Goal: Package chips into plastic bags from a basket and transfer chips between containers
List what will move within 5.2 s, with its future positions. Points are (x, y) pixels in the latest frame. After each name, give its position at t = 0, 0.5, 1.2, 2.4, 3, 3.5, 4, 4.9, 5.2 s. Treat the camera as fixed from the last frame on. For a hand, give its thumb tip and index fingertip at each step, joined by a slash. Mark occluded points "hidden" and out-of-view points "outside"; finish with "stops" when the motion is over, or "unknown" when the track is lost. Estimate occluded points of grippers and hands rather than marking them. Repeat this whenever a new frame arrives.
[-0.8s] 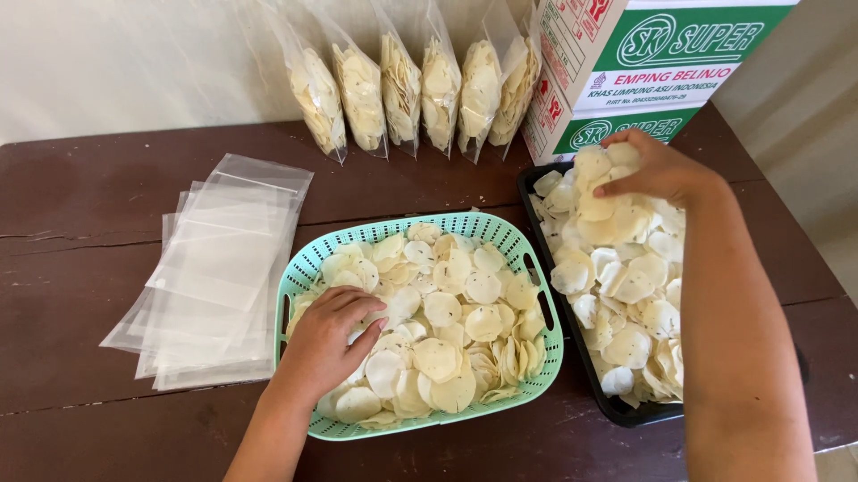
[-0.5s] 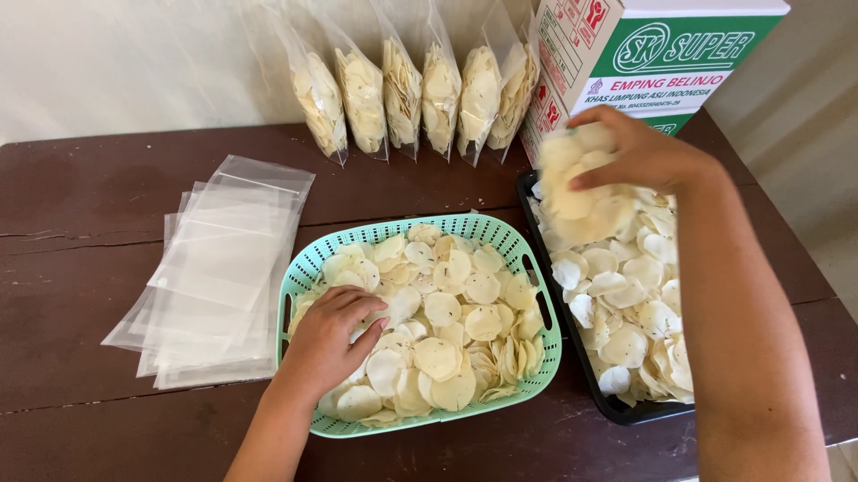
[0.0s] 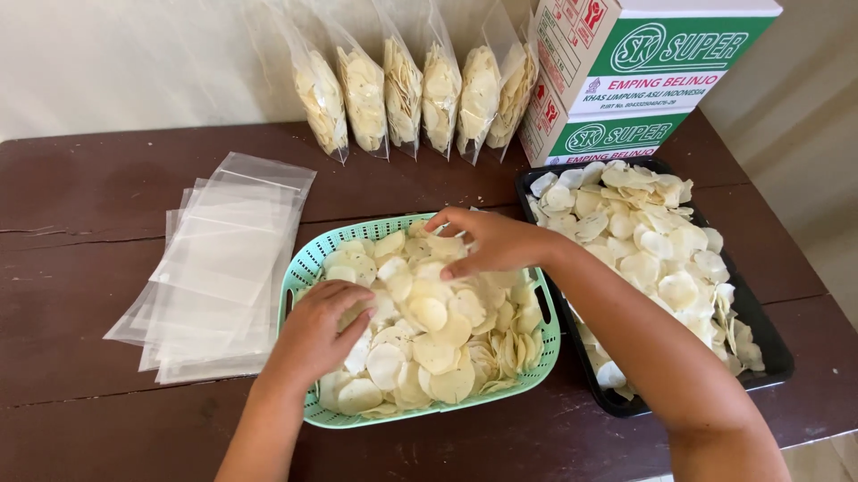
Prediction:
handful of pale chips: hidden hidden hidden hidden hidden (618, 193) (620, 187) (595, 163) (579, 158)
left hand: (363, 311)/(373, 300) (330, 305)/(340, 286) (337, 304)/(342, 287) (330, 290)/(337, 278) (315, 284)/(311, 274) (322, 288)/(319, 283) (324, 290)/(320, 281) (329, 290)/(327, 282) (329, 287)/(329, 281)
right hand: (446, 275)/(429, 228) (528, 278)/(510, 249) (524, 255)/(512, 240) (534, 241)/(527, 212) (582, 217)/(626, 177) (581, 220)/(624, 179) (613, 182)/(624, 175) (587, 187)/(597, 147) (577, 189)/(583, 139)

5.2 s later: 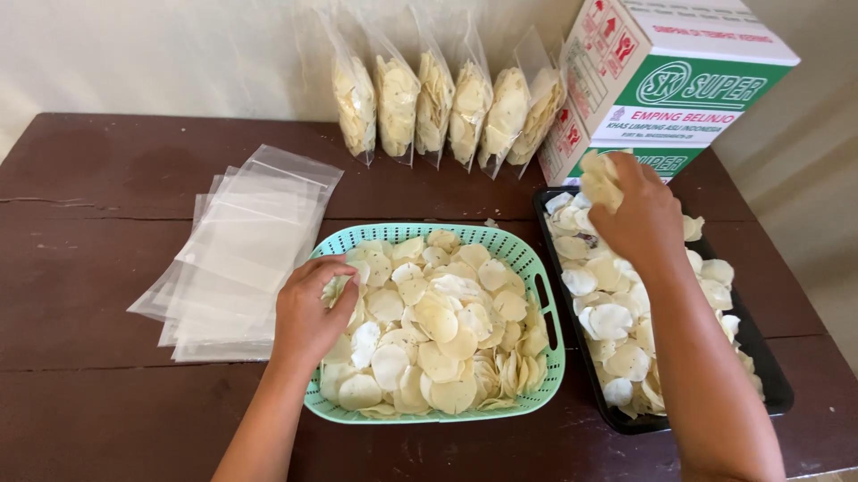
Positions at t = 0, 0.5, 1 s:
handful of pale chips: (606, 182) (430, 326) hidden
left hand: (356, 283)/(357, 276) (361, 274)/(358, 267) (410, 322)/(400, 279)
right hand: (601, 211)/(611, 164) (446, 306)/(417, 251) (434, 371)/(411, 314)

